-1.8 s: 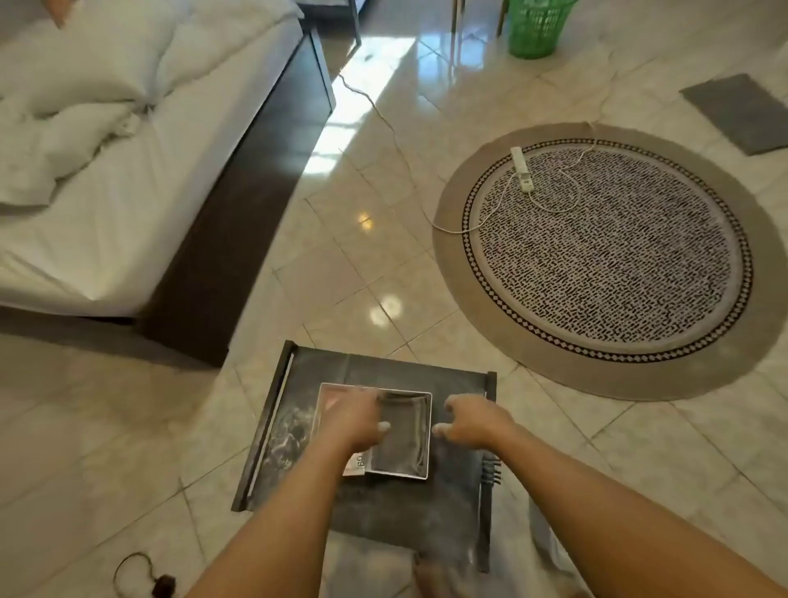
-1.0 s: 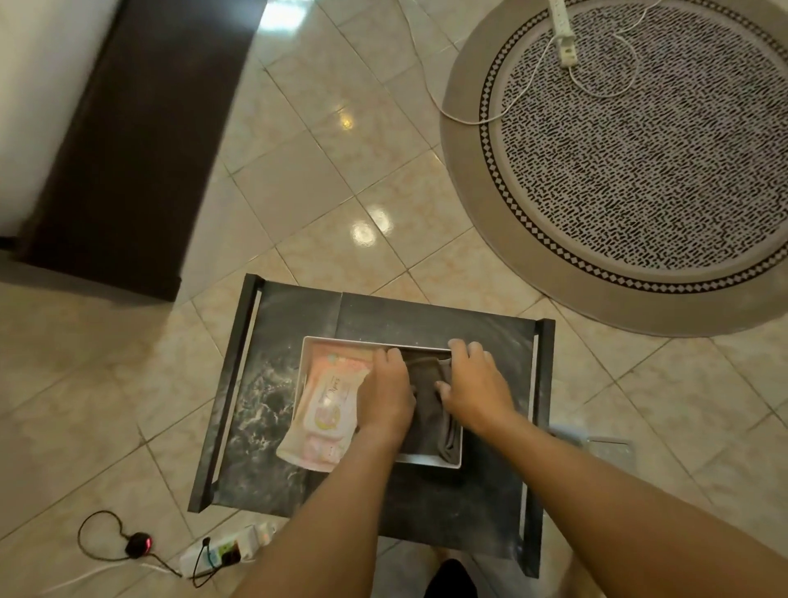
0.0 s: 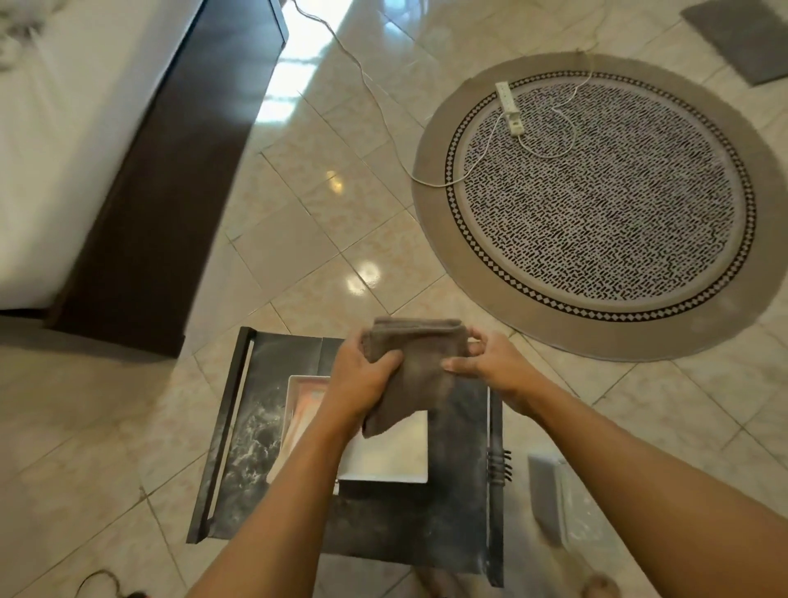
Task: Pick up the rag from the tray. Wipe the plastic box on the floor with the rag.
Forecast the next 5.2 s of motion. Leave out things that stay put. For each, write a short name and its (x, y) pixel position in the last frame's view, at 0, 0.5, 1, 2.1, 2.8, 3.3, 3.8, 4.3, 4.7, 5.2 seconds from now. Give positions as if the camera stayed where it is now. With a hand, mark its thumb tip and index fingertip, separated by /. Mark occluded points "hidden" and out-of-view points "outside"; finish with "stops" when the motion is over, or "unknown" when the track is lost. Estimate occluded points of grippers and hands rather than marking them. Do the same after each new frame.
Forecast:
folded grey-brown rag: (414, 367) (592, 423) (607, 436) outside (588, 509) (578, 504) (562, 497) (564, 502) (559, 497) (562, 509)
grey lidded plastic box: (576, 503) (576, 503) (576, 503) (576, 503) (576, 503) (550, 505) (543, 500) stops
left hand: (402, 349)/(390, 331) (564, 389)/(569, 364) (607, 448)/(586, 396) outside/(612, 567) (580, 515)/(572, 470) (579, 516)/(574, 475) (583, 506)/(580, 469) (592, 507)/(585, 471) (578, 498)/(578, 469) (585, 508)/(582, 476)
right hand: (439, 364)/(442, 340) (615, 397)/(613, 353) (630, 449)/(608, 416) outside/(632, 577) (612, 496)/(611, 465) (586, 505)/(591, 465) (589, 503)/(586, 468) stops

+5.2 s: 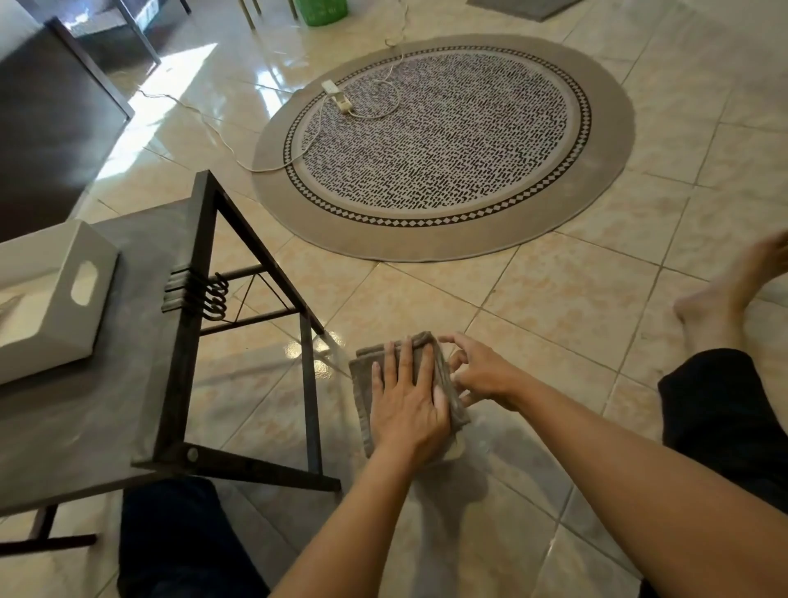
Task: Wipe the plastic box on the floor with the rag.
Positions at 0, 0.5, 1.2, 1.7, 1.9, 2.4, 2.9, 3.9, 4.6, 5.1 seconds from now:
folded grey-brown rag: (408, 395) (407, 384) (396, 394) (388, 384) (394, 376) (385, 397) (402, 426) (402, 429) (397, 430) (401, 412)
grey lidded plastic box: (428, 425) (428, 433) (422, 424) (424, 417) (424, 421) (418, 406) (413, 395) stops
left hand: (440, 381)/(423, 338) (441, 375)/(431, 331) (430, 388)/(416, 341) (415, 375)/(396, 333) (424, 367)/(410, 325) (403, 394)/(384, 352) (437, 418)/(421, 371) (439, 418)/(420, 372) (430, 421)/(408, 376) (436, 401)/(418, 358)

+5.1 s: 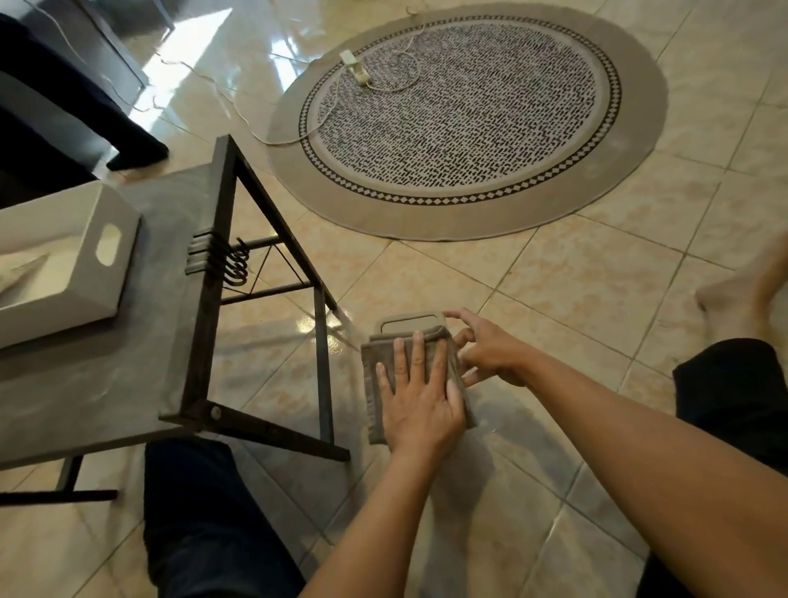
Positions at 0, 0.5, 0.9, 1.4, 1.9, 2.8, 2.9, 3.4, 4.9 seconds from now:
folded grey-brown rag: (415, 386) (398, 379) (396, 375) (400, 389) (392, 380) (415, 373) (414, 375) (392, 384) (426, 368)
grey lidded plastic box: (421, 372) (424, 377) (423, 377) (419, 355) (413, 345) (444, 368) (446, 370) (436, 379) (407, 377)
left hand: (450, 376)/(434, 333) (426, 373)/(401, 330) (436, 376)/(395, 326) (436, 388)/(420, 344) (428, 388)/(427, 341) (454, 368)/(441, 324) (455, 366)/(439, 323) (422, 369)/(401, 331) (461, 360)/(457, 318)
right hand: (458, 365)/(439, 316) (458, 364)/(440, 314) (456, 364)/(441, 316) (455, 339)/(471, 294) (447, 310)/(419, 292) (488, 355)/(465, 318) (487, 361)/(466, 323) (480, 363)/(460, 328) (473, 363)/(455, 333)

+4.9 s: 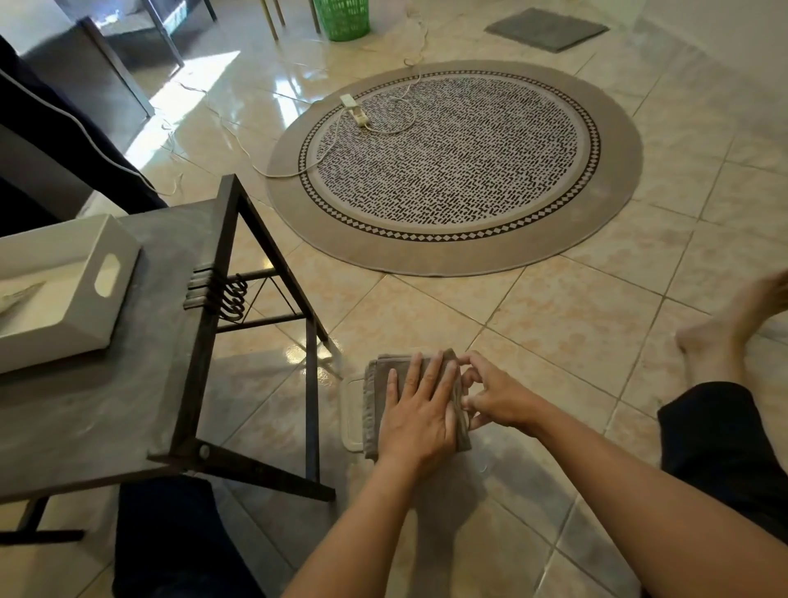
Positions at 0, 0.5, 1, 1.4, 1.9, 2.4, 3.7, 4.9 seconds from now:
folded grey-brown rag: (416, 404) (375, 403) (398, 422) (396, 405) (406, 396) (389, 398) (401, 405) (391, 402)
grey lidded plastic box: (396, 413) (413, 406) (408, 407) (408, 406) (397, 408) (411, 407) (415, 394) (415, 423)
left hand: (451, 398)/(448, 355) (405, 387)/(392, 348) (436, 414)/(423, 370) (431, 390)/(421, 349) (442, 382)/(429, 341) (419, 381)/(401, 342) (434, 395)/(414, 355) (419, 387)/(397, 349)
right hand: (463, 400)/(445, 370) (458, 400)/(443, 362) (458, 400)/(442, 363) (457, 399)/(447, 363) (465, 404)/(452, 356) (458, 400)/(445, 362) (474, 371)/(464, 368) (441, 384)/(420, 346)

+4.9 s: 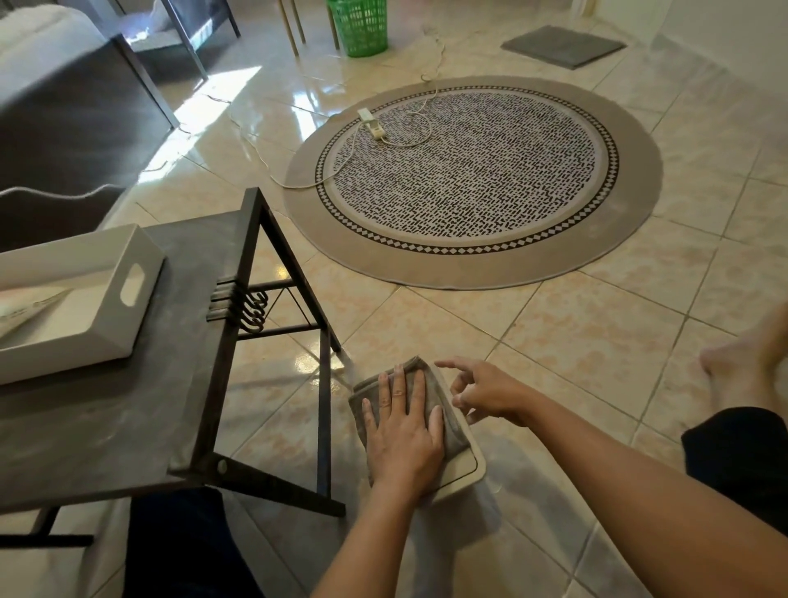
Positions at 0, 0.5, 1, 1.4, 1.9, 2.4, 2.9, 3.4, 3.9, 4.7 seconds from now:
folded grey-brown rag: (406, 419) (409, 411) (405, 425) (425, 451) (402, 406) (393, 421) (417, 434) (396, 401) (390, 408) (432, 397)
left hand: (436, 404)/(414, 364) (441, 392)/(421, 353) (424, 416)/(403, 375) (461, 437)/(444, 392) (429, 391)/(415, 353) (416, 409)/(401, 368) (456, 426)/(436, 378) (424, 388)/(409, 349) (414, 397)/(397, 357) (408, 385)/(400, 396)
right hand: (457, 402)/(436, 362) (463, 403)/(444, 363) (458, 408)/(443, 366) (458, 414)/(441, 368) (460, 412)/(446, 367) (452, 421)/(437, 371) (460, 424)/(437, 377) (453, 417)/(435, 368) (448, 399)/(435, 363) (466, 387)/(451, 349)

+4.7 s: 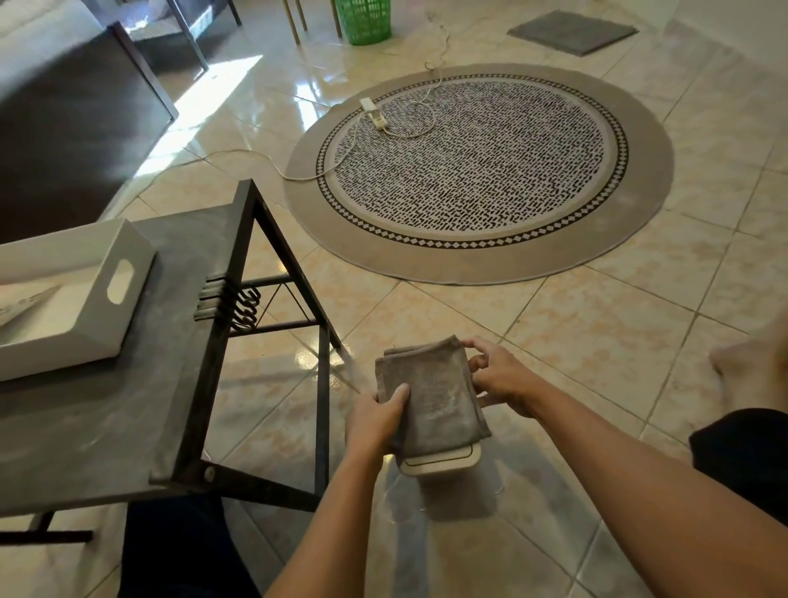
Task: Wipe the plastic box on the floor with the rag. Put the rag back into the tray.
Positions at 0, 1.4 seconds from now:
folded grey-brown rag: (432, 397) (36, 252)
left hand: (407, 384)/(399, 395) outside
right hand: (468, 387)/(452, 347) (108, 245)/(69, 158)

